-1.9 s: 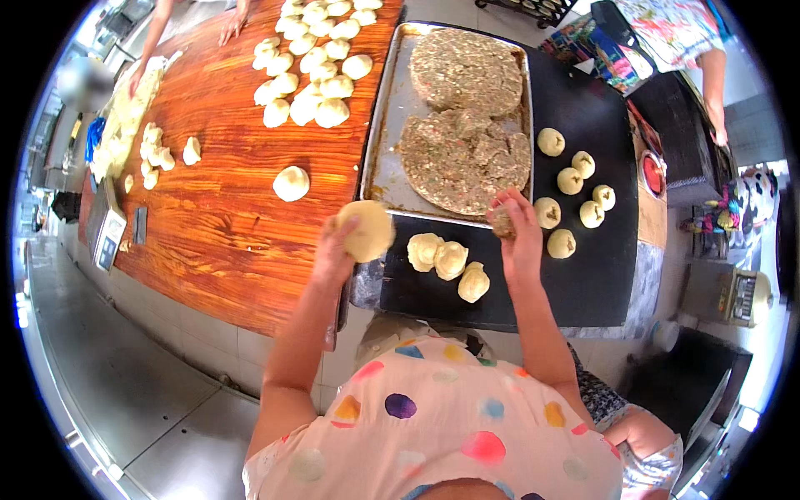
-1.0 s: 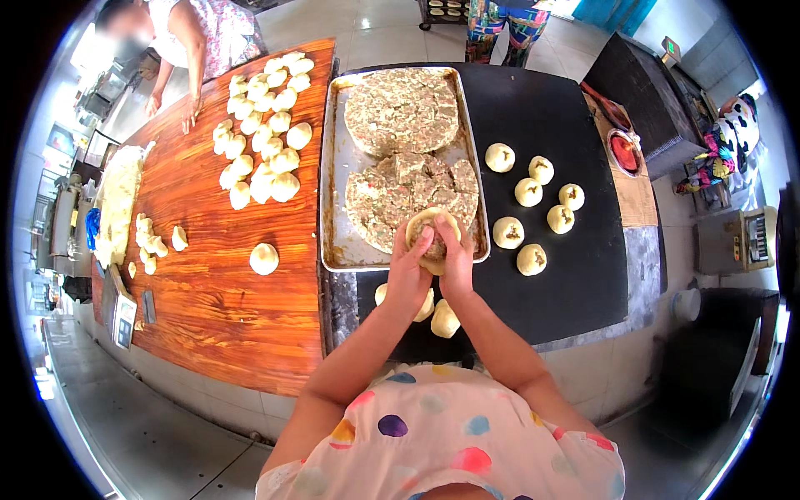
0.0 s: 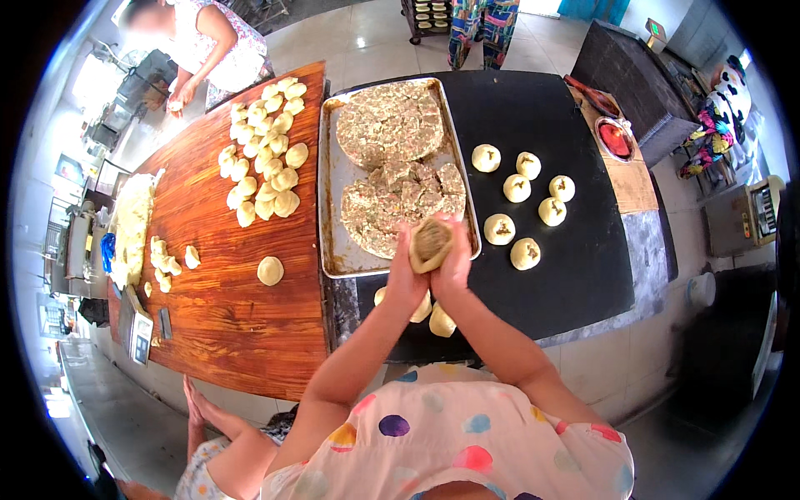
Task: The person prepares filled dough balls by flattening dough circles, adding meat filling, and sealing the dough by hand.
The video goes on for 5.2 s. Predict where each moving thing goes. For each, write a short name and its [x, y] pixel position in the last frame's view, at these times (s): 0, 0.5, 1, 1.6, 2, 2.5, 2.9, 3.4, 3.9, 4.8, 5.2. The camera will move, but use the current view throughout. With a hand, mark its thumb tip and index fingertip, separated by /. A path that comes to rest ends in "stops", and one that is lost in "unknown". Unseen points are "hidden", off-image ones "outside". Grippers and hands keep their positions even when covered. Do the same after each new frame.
round dough wrapper: [430, 245] [432, 265] [463, 252] [471, 260] [467, 241] [486, 271] [503, 281] [502, 283] [502, 274] [467, 295] [493, 296]
lump of meat filling: [431, 240] [435, 263] [469, 255] [478, 267] [475, 246] [499, 283] [517, 292] hidden hidden hidden hidden
left hand: [411, 229]/[426, 222] [416, 240]/[432, 238] [441, 242]/[453, 234] [461, 243]/[479, 239] [442, 199]/[468, 203] [502, 266]/[501, 240] [521, 276]/[522, 256] [503, 265]/[513, 249] [443, 241]/[498, 225] [468, 258]/[491, 247] [486, 240]/[523, 248]
right hand: [456, 219]/[439, 215] [444, 235]/[427, 231] [458, 246]/[456, 241] [497, 243]/[477, 243] [465, 276]/[496, 226] [470, 298]/[500, 246] [488, 299]/[518, 261] [526, 277]/[511, 253] [506, 284]/[518, 277] [490, 293]/[491, 286] [494, 316]/[497, 291]

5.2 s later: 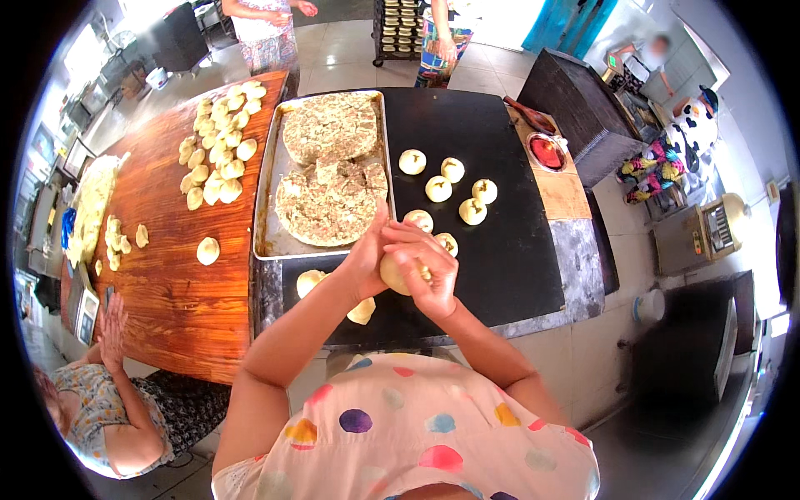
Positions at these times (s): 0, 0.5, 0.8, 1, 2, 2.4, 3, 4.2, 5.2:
round dough wrapper: [401, 271] [412, 262] [436, 251] [451, 244] [509, 217] stops
round dough wrapper: [361, 310] [361, 310] [361, 310] [361, 310] [359, 304] [377, 316] hidden [413, 307] [414, 312]
left hand: [387, 208]/[425, 220] [386, 232]/[408, 232] [394, 240]/[409, 243] [402, 240]/[413, 245] [348, 328]/[348, 326] [366, 321]/[370, 314] [393, 330]/[402, 321] [334, 323]/[341, 325] [409, 335]/[420, 302]
right hand: [388, 272]/[391, 247] [432, 232]/[410, 229] [401, 263]/[401, 249] [413, 253]/[410, 251] [360, 307]/[370, 286] [391, 320]/[406, 312] [413, 292]/[437, 287] [394, 282]/[420, 270] [435, 315]/[441, 312]

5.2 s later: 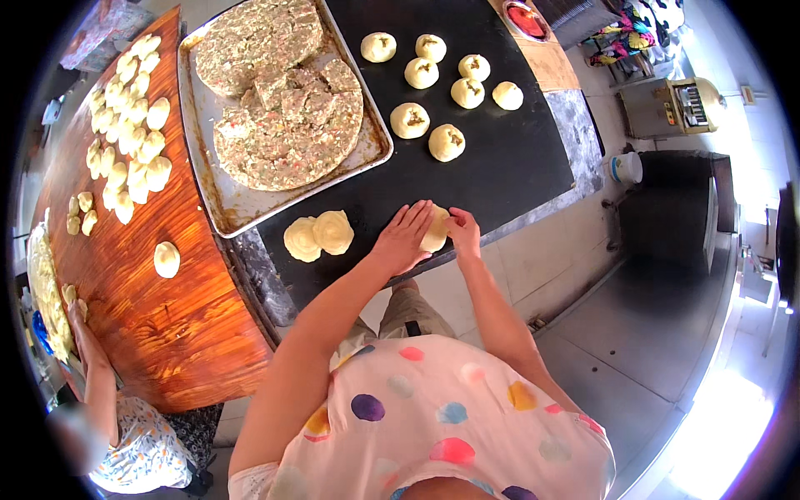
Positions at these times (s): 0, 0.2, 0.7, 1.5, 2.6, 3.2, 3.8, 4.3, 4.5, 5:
round dough wrapper: [432, 229] [421, 229] [324, 254] [244, 273] [275, 205] [292, 208] [288, 213] [287, 203] [290, 193] [296, 160]
lump of meat filling: hidden hidden hidden hidden [277, 203] [296, 209] [292, 214] [289, 204] [291, 191] [296, 160]
left hand: [429, 253]/[431, 213] [418, 247]/[407, 217] [299, 242]/[320, 231] [213, 274]/[234, 252] [242, 195]/[272, 165] [280, 194]/[287, 168] [264, 186]/[277, 174] [254, 176]/[281, 167] [253, 177]/[284, 170] [227, 140]/[281, 130]
right hand: [444, 218]/[448, 213] [430, 225]/[443, 218] [321, 224]/[322, 197] [242, 160]/[224, 124] [308, 166]/[281, 157] [306, 175]/[296, 163] [319, 148]/[277, 154] [300, 158]/[277, 164] [270, 185]/[275, 172] [330, 115]/[303, 117]

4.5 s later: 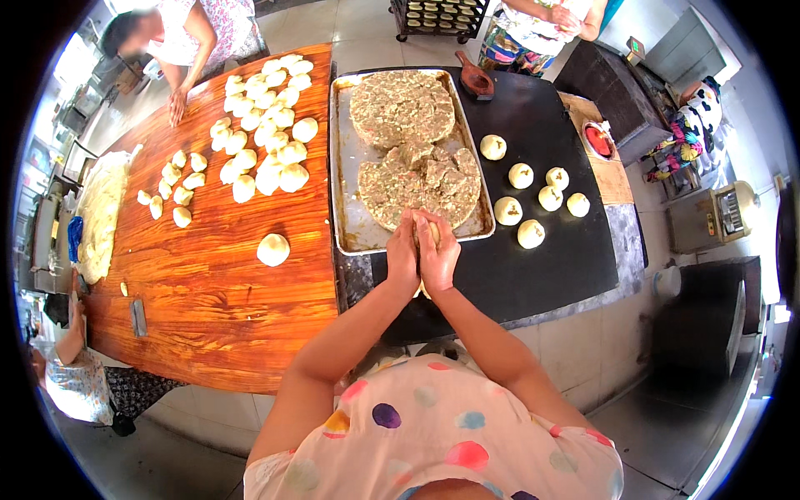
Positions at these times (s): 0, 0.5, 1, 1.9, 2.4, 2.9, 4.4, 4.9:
round dough wrapper: [428, 235] [434, 215] [432, 220] [426, 231] [432, 224] [478, 218] [476, 231] [477, 240]
lump of meat filling: [429, 234] [434, 215] [432, 219] [426, 229] [431, 226] [478, 217] hidden hidden
left hand: [403, 214]/[424, 218] [390, 179]/[427, 188] [402, 200]/[420, 211] [400, 195]/[428, 199] [412, 208]/[431, 204] [478, 212]/[472, 196] [434, 191]/[474, 185] [424, 205]/[463, 190]
right hand: [419, 223]/[421, 216] [467, 190]/[446, 185] [421, 207]/[413, 201] [468, 202]/[437, 193] [441, 208]/[434, 200] [462, 251]/[493, 181] [456, 233]/[461, 215] [468, 226]/[477, 220]

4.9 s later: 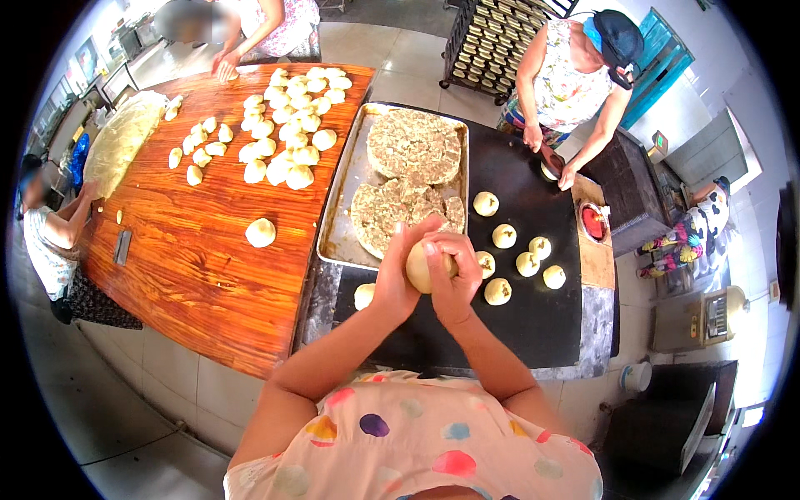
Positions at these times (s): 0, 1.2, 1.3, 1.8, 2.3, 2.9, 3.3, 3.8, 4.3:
round dough wrapper: [429, 266] [450, 278] [456, 279] [444, 277] [451, 299] [527, 213] stops
round dough wrapper: [393, 310] [393, 310] [393, 310] [393, 310] [393, 310] [393, 310] [392, 308] [429, 341] [441, 343]
left hand: [392, 224]/[434, 223] [454, 237]/[479, 245] [464, 236]/[489, 250] [448, 246]/[469, 257] [445, 269]/[458, 279] [357, 275]/[358, 276] [360, 298]/[351, 291] [364, 315]/[369, 315] [360, 322]/[364, 325]
right hand: [423, 250]/[433, 247] [426, 283]/[439, 242] [425, 284]/[439, 250] [444, 263]/[460, 227] [465, 283]/[460, 278] [527, 216]/[532, 209] [391, 314]/[404, 289] [437, 337]/[441, 339] [454, 316]/[481, 318]

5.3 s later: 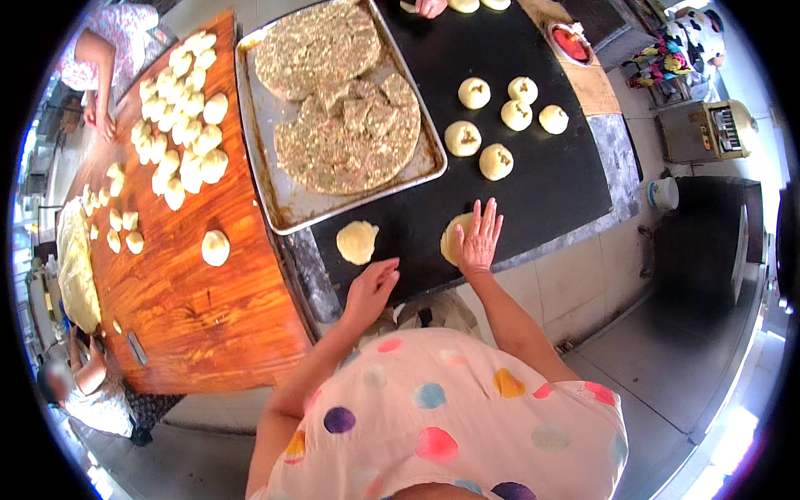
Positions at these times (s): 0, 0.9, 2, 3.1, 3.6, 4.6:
round dough wrapper: [461, 239] [452, 242] [364, 228] [378, 215] [382, 225] [371, 187]
lump of meat filling: hidden hidden [394, 142] [388, 215] [387, 223] [372, 181]
left hand: [397, 272]/[397, 261] [428, 242]/[431, 237] [345, 220]/[359, 213] [375, 197]/[375, 187] [372, 204]/[374, 189] [339, 159]/[371, 154]
right hand: [457, 224]/[480, 201] [453, 246]/[464, 242] [400, 156]/[388, 121] [398, 185]/[384, 178] [385, 194]/[375, 192] [397, 147]/[375, 151]

